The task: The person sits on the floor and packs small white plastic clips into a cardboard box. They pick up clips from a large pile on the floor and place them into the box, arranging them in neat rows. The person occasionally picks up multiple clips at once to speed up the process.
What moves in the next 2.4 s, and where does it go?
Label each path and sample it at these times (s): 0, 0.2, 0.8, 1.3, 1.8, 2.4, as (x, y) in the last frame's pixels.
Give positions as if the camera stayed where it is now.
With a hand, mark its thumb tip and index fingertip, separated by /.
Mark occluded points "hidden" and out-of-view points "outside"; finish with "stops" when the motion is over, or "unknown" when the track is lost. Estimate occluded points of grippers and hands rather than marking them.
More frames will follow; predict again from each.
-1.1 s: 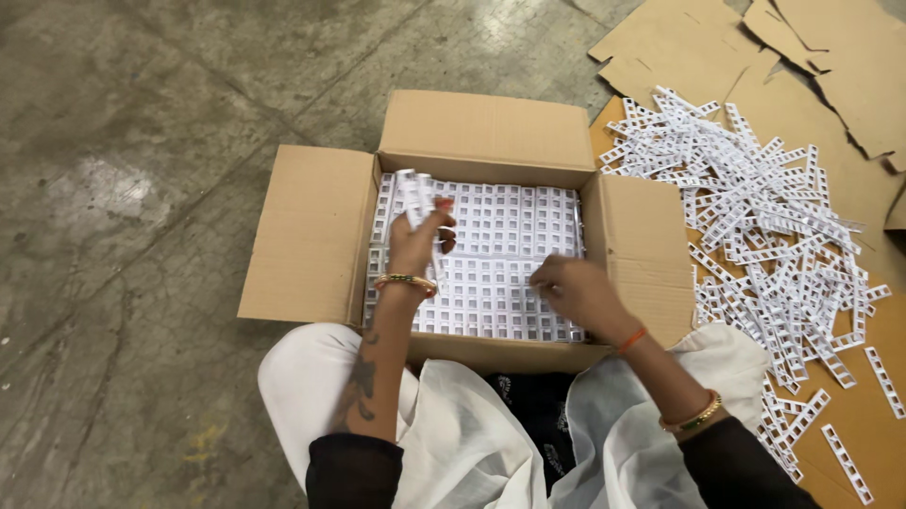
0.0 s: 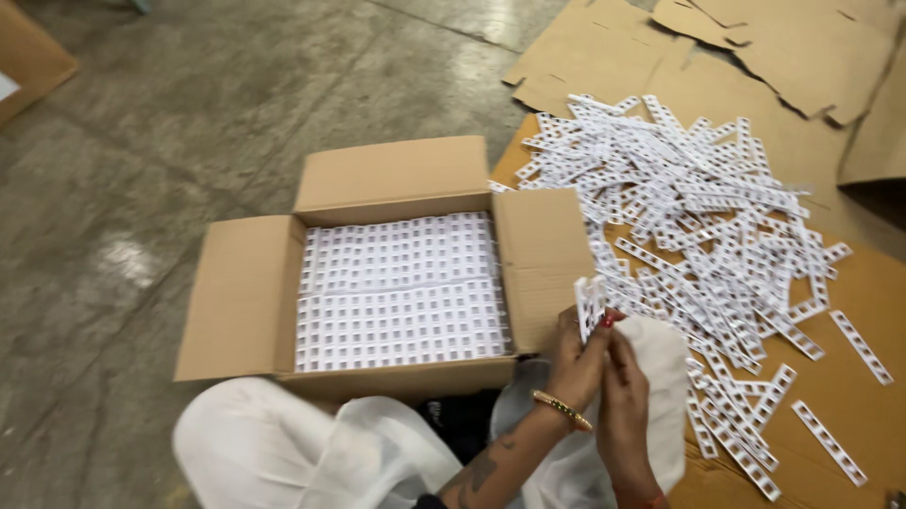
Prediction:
bunch of white plastic clip strips: (589, 308) (638, 330) (776, 402) hidden hidden hidden
left hand: (606, 326)/(608, 316) (651, 348)/(651, 329) (532, 320)/(539, 316) (474, 296)/(482, 291) (566, 359)/(578, 341) (731, 507)/(737, 495)
right hand: (609, 352)/(605, 324) (630, 376)/(638, 345) (760, 416)/(780, 407) outside outside outside

